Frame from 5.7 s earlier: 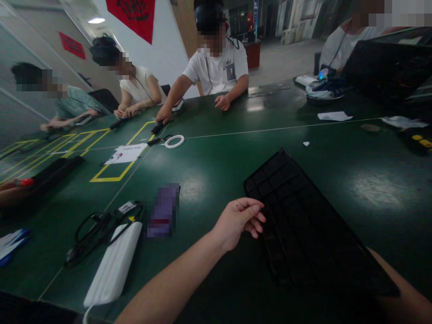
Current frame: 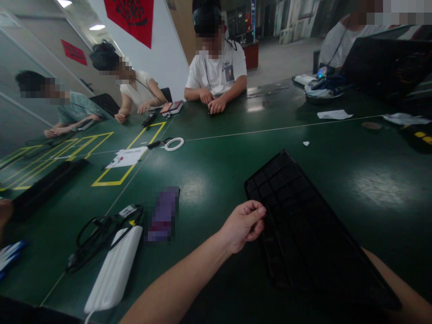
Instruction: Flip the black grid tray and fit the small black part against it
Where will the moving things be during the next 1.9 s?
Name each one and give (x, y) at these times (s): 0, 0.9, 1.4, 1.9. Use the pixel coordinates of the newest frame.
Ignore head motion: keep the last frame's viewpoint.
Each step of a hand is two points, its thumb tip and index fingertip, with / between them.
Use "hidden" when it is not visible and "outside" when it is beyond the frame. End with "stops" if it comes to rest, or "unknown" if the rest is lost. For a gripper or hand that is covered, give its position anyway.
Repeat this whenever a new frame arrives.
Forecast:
black grid tray: hidden (307, 234) (307, 234) (262, 186)
left hand: (268, 208)/(263, 213) (265, 220)/(270, 217) (267, 214)/(262, 210) (241, 191)/(233, 182)

